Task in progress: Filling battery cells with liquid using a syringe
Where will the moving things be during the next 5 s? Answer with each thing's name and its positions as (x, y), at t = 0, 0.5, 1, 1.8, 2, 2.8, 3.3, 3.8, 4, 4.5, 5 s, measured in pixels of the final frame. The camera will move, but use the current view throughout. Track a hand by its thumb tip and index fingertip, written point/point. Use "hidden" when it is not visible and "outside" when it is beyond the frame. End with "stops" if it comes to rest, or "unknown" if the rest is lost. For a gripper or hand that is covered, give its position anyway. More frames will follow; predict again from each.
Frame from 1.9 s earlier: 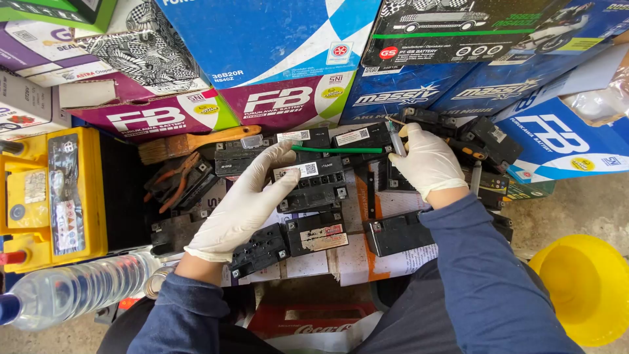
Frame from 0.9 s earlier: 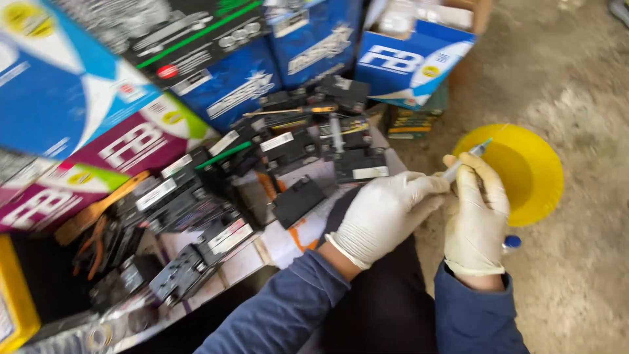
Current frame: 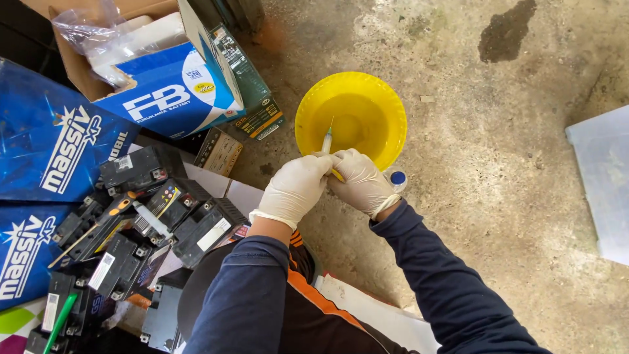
left hand: (327, 175)/(327, 170) (327, 166)/(325, 163) (333, 159)/(328, 160) (328, 158)/(320, 152) (326, 159)/(317, 153) (331, 154)/(324, 149) (331, 158)/(326, 155) stops
right hand: (326, 177)/(328, 170) (328, 168)/(332, 160) (329, 169)/(331, 161) (329, 162)/(322, 142) (330, 161)/(322, 146) (332, 156)/(325, 144) stops

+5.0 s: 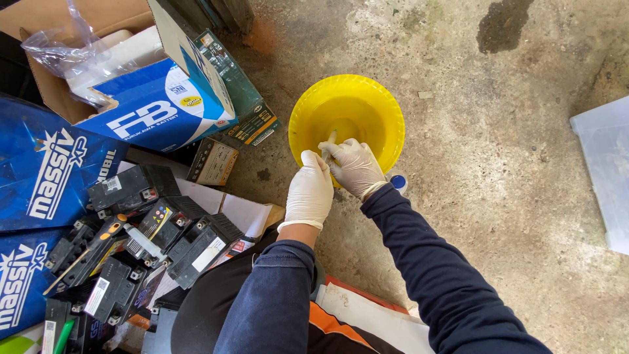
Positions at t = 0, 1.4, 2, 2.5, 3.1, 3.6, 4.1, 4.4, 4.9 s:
right hand: (328, 158)/(323, 149) (324, 159)/(326, 128) (320, 160)/(341, 159) (319, 161)/(342, 164) (322, 163)/(343, 165) (324, 163)/(344, 164) (324, 162)/(341, 153) (324, 162)/(319, 148) (330, 162)/(322, 154)

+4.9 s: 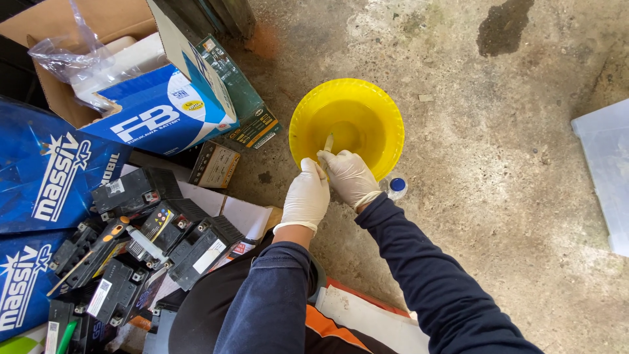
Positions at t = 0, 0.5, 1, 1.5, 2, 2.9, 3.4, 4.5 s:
clear plastic syringe with green needle hub: (326, 151) (327, 149) (323, 151) (119, 294) outside outside outside outside
left hand: (321, 176)/(313, 173) (324, 171)/(318, 171) (263, 153)/(263, 153) (75, 290)/(129, 251) outside outside outside outside
right hand: (330, 166)/(323, 158) (327, 163)/(321, 153) (316, 151)/(314, 132) (124, 317)/(88, 289) outside outside outside outside

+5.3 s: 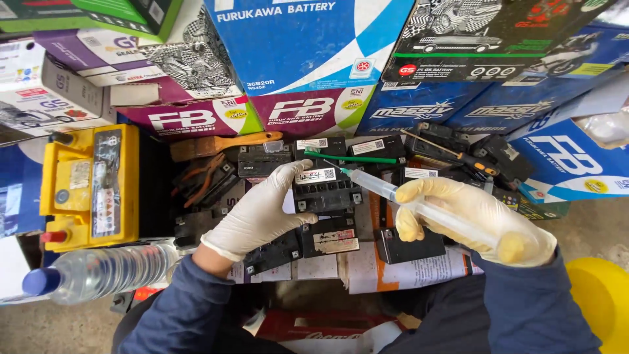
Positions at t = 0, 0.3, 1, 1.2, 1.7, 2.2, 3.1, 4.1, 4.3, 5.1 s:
clear plastic syringe with green needle hub: (413, 204) (430, 195) (411, 183) (405, 182) (407, 180) (407, 180) (384, 178) (369, 177) stops
right hand: (510, 248)/(398, 201) (552, 225)/(406, 184) (503, 175)/(400, 187) (485, 167)/(395, 191) (485, 168)/(405, 186) (486, 161)/(403, 183) (450, 154)/(379, 187) (417, 144)/(361, 175) stops

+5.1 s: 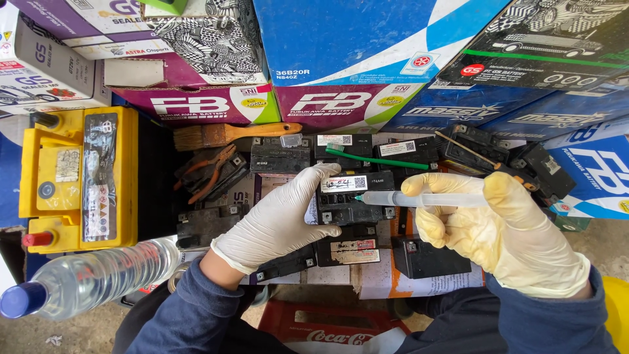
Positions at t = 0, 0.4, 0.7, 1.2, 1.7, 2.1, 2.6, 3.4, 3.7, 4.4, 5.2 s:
clear plastic syringe with green needle hub: (419, 200) (417, 199) (416, 200) (415, 208) (416, 207) (413, 203) (411, 203) (413, 209) (410, 202) (405, 198) (404, 197)
right hand: (495, 172)/(401, 194) (486, 174)/(402, 193) (484, 177)/(399, 194) (494, 195)/(402, 207) (496, 199)/(402, 203) (480, 180)/(398, 198) (477, 181)/(399, 199) (493, 191)/(393, 205) (475, 178)/(399, 195) (464, 170)/(399, 192) (457, 173)/(400, 192)

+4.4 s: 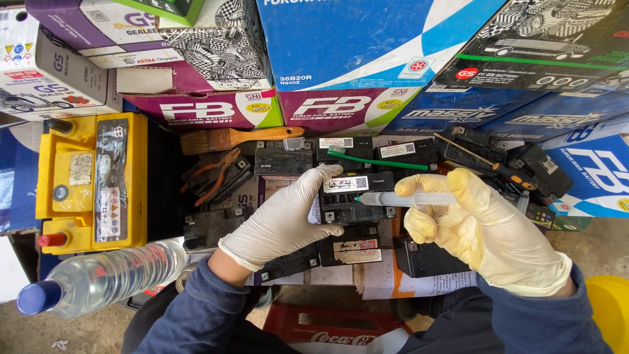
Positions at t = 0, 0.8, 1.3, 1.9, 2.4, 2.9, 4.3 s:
clear plastic syringe with green needle hub: (405, 199) (403, 198) (401, 198) (404, 188) (393, 167) (403, 153) (388, 148)
left hand: (339, 233)/(340, 173) (340, 234)/(341, 171) (339, 234)/(340, 171) (340, 232)/(340, 172) (340, 233)/(339, 171) (339, 232)/(341, 168) (384, 182)/(367, 175)
right hand: (461, 170)/(399, 193) (454, 173)/(400, 193) (451, 177)/(407, 190) (423, 185)/(392, 169) (404, 150)/(407, 105) (445, 121)/(413, 112) (406, 115)/(378, 114)

